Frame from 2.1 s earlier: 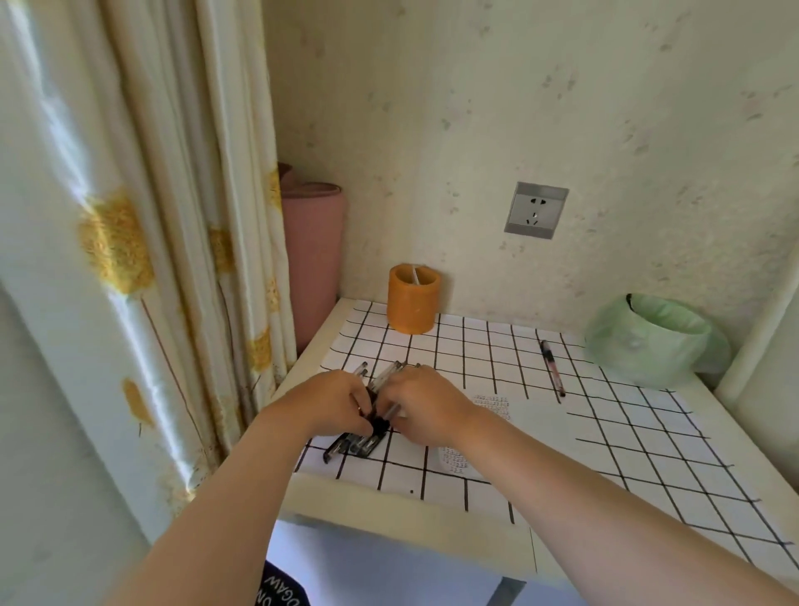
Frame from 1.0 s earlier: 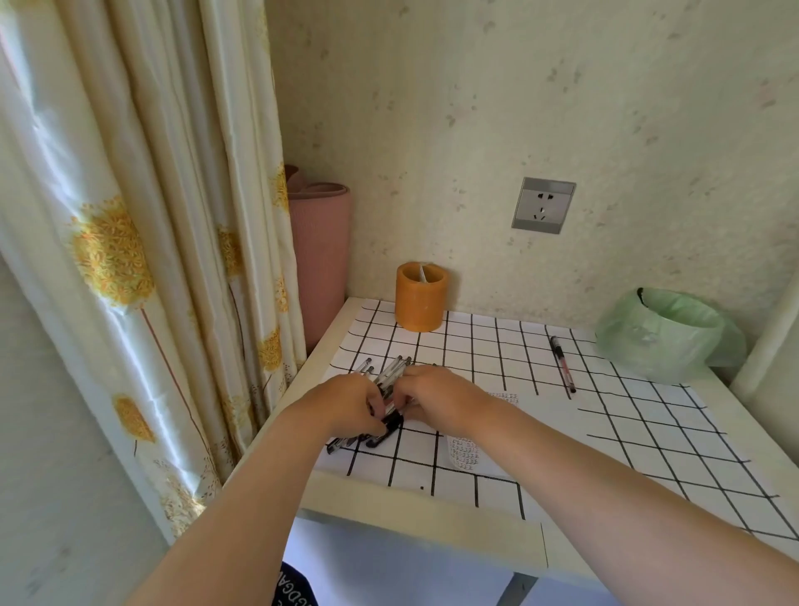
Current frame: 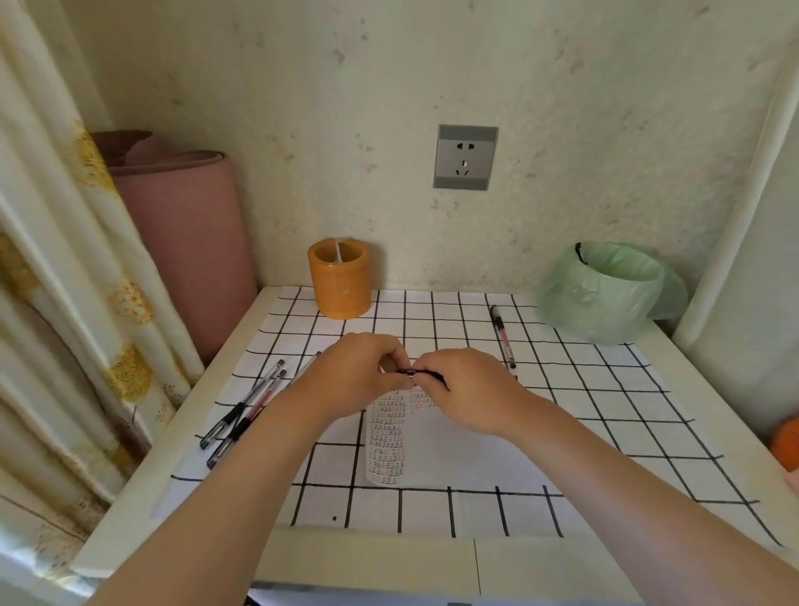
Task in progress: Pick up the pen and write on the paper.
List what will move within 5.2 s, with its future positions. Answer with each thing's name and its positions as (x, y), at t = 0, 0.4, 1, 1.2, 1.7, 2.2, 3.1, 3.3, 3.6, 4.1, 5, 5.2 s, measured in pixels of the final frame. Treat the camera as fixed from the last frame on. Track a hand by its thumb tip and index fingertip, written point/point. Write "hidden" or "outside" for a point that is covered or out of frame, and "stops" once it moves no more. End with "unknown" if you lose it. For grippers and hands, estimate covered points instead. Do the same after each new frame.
clear gel pen with black grip: (431, 375) (417, 374) (449, 360) (450, 387) (468, 377) (466, 389) (466, 395) (466, 397) (466, 392) (464, 396) (450, 376) (460, 381)
clear pen cap with black clip: hidden hidden (389, 382) (388, 397) (396, 397) (400, 396) (399, 397) (399, 396) (399, 396) (398, 396) (393, 400) (396, 381)
left hand: (416, 384)/(410, 374) (412, 388)/(407, 376) (388, 389)/(382, 378) (388, 407)/(385, 385) (409, 420)/(415, 381) (415, 428)/(426, 389) (416, 428)/(425, 387) (416, 428)/(425, 386) (415, 429)/(426, 387) (416, 429)/(425, 388) (397, 398)/(395, 389) (389, 376)/(392, 374)
right hand: (416, 372)/(409, 378) (413, 372)/(414, 384) (452, 363)/(426, 361) (455, 374)/(424, 345) (434, 401)/(429, 395) (423, 404)/(434, 402) (425, 409)/(435, 408) (425, 412)/(433, 411) (424, 409)/(436, 409) (423, 411)/(435, 410) (458, 353)/(435, 335) (440, 357)/(443, 326)

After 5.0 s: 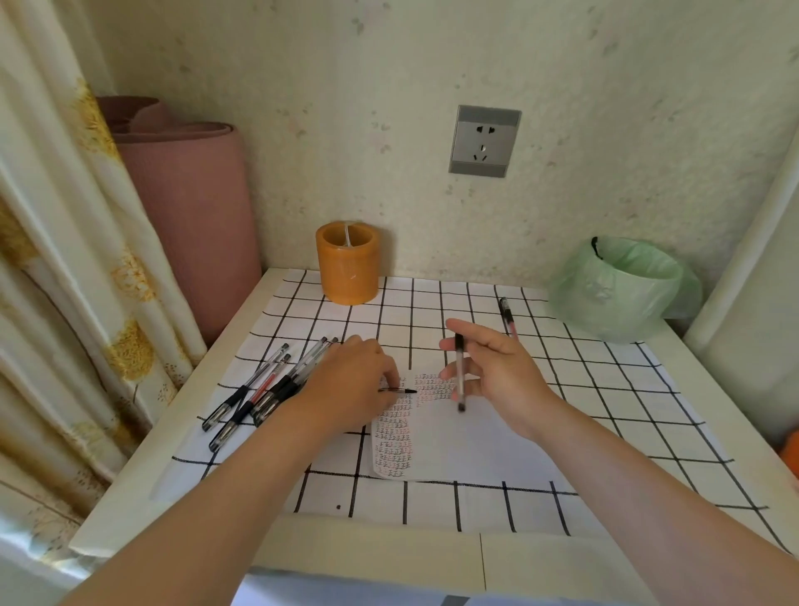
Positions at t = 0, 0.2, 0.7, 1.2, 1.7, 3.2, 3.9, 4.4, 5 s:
clear gel pen with black grip: (459, 369) (469, 374) (459, 364) (461, 362) (441, 374) (654, 212) (603, 250) stops
clear pen cap with black clip: (399, 390) (404, 371) (400, 367) (406, 367) hidden hidden hidden hidden hidden
left hand: (404, 388)/(402, 379) (397, 365)/(399, 364) (398, 360)/(400, 360) (401, 362)/(406, 363) (426, 374)/(426, 390) (551, 375)/(535, 342) (546, 360)/(532, 323) (408, 348)/(406, 341) (311, 432)/(309, 411)
right hand: (468, 345)/(446, 326) (450, 348)/(454, 317) (448, 363)/(437, 355) (448, 361)/(436, 356) (440, 371)/(438, 373) (649, 204)/(647, 202) (592, 243)/(587, 241) (425, 323)/(418, 326) (324, 412)/(322, 407)

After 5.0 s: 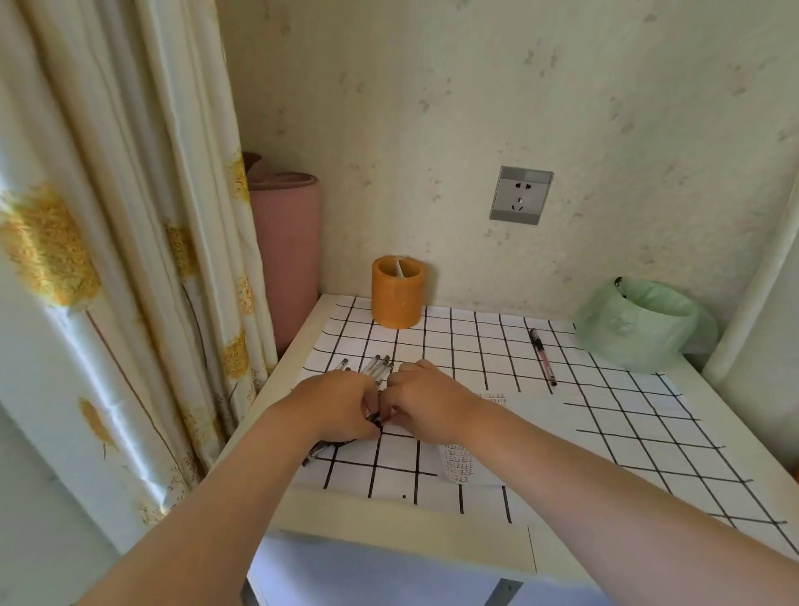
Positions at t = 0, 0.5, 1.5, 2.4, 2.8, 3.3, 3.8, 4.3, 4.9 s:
red gel pen with black grip: (381, 412) (435, 364) (494, 376) (518, 366) (537, 374) (527, 403) (526, 408) stops
left hand: (377, 432)/(376, 413) (409, 362)/(411, 368) (477, 374)/(482, 367) (447, 396)/(454, 387) (468, 425)/(468, 401) (473, 431)/(481, 401) stops
right hand: (386, 416)/(383, 412) (435, 366)/(425, 359) (477, 373)/(485, 385) (511, 367)/(498, 364) (498, 373)/(491, 379) (487, 416)/(495, 413) stops

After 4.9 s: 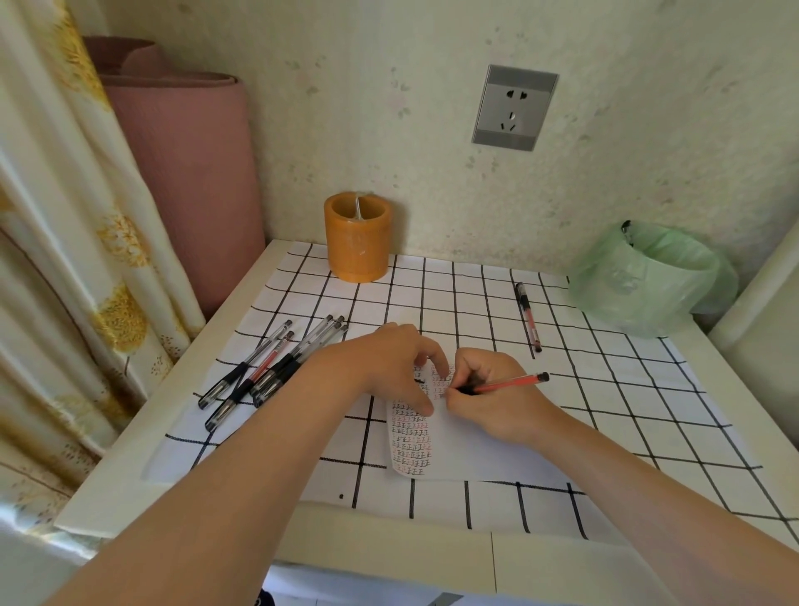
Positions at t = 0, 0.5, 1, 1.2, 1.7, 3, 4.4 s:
red gel pen with black grip: (499, 385) (500, 385) (520, 356) (506, 353) (485, 359) (482, 359) (541, 293)
clear pen cap with black clip: (419, 381) (420, 381) (409, 378) (415, 381) (419, 359) (428, 360) hidden
left hand: (436, 410)/(451, 369) (436, 411)/(451, 370) (408, 383)/(421, 357) (411, 372)/(416, 369) (420, 362)/(424, 354) (433, 364)/(433, 358) (427, 342)/(434, 337)
right hand: (451, 396)/(460, 395) (450, 399)/(460, 397) (473, 354)/(466, 346) (495, 344)/(470, 320) (474, 366)/(473, 357) (472, 362)/(453, 356) (559, 311)/(552, 331)

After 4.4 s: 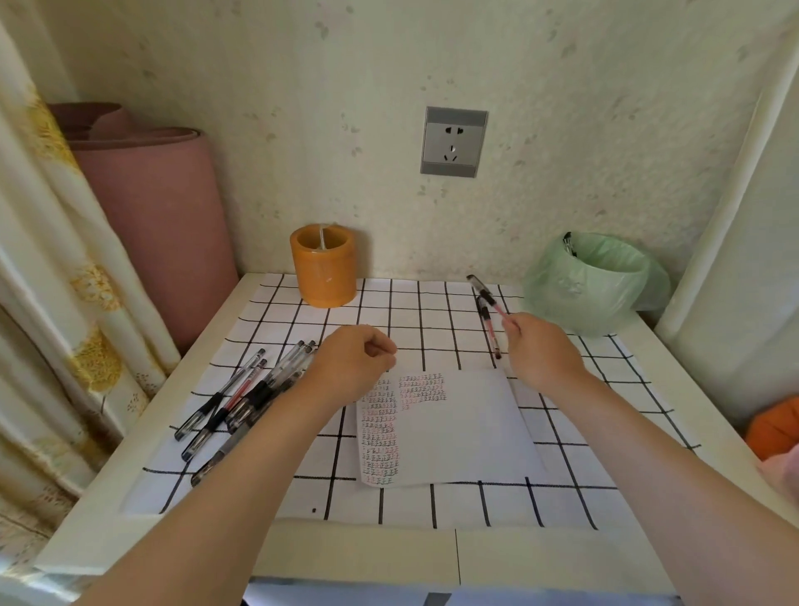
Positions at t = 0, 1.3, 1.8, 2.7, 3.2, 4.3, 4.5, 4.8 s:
red gel pen with black grip: (494, 304) (485, 328) stops
black gel pen: hidden hidden (307, 396) (396, 378) (412, 371) (456, 376) (460, 379) (459, 385)
left hand: (391, 357)/(396, 352) (358, 374)/(357, 339) (291, 399)/(293, 362) (381, 377)/(382, 374) (399, 377)/(397, 375) (398, 425)/(405, 385) (400, 421)/(408, 379) (404, 424)/(413, 382)
right hand: (510, 319)/(507, 338) (396, 357)/(384, 343) (329, 385)/(308, 377) (383, 379)/(380, 380) (402, 372)/(405, 376) (421, 392)/(412, 386) (415, 401)/(421, 400) (415, 402)/(424, 400)

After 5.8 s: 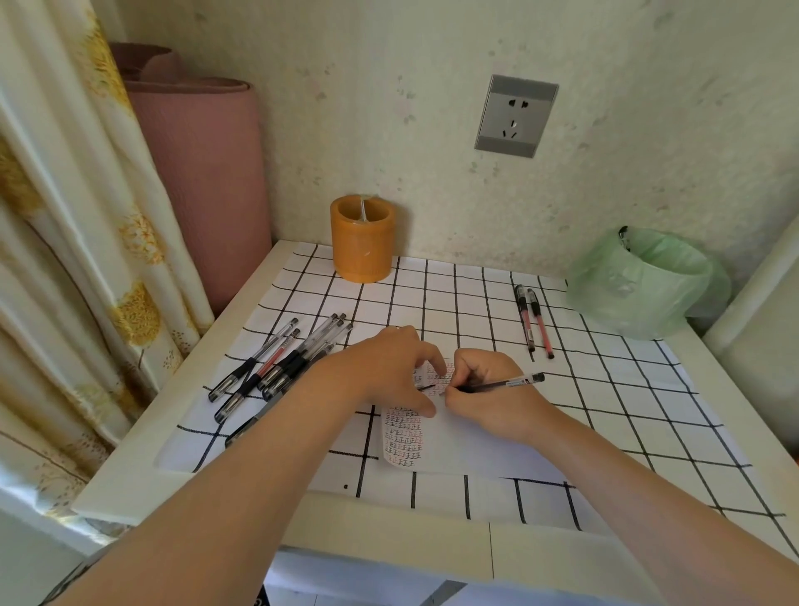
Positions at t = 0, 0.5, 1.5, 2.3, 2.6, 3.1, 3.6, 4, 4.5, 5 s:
black gel pen: (497, 385) (496, 384) (516, 343) (472, 362) (470, 364) (466, 380) (458, 351) (465, 301) (439, 305) (443, 311)
clear pen cap with black clip: (426, 387) (425, 387) (424, 388) (404, 355) (410, 359) hidden hidden hidden hidden hidden
left hand: (438, 410)/(448, 367) (438, 410)/(449, 366) (419, 390)/(420, 366) (404, 361)/(409, 350) (411, 365)/(415, 355) (462, 382)/(447, 388) (420, 330)/(421, 334) (422, 342)/(417, 308) (425, 402)/(423, 352) (283, 334)/(291, 311)
right hand: (449, 393)/(463, 394) (447, 391)/(461, 393) (467, 346)/(465, 341) (455, 364)/(448, 357) (451, 365)/(442, 359) (418, 406)/(472, 395) (449, 368)/(450, 348) (473, 325)/(468, 330) (434, 318)/(445, 324) (343, 356)/(328, 353)

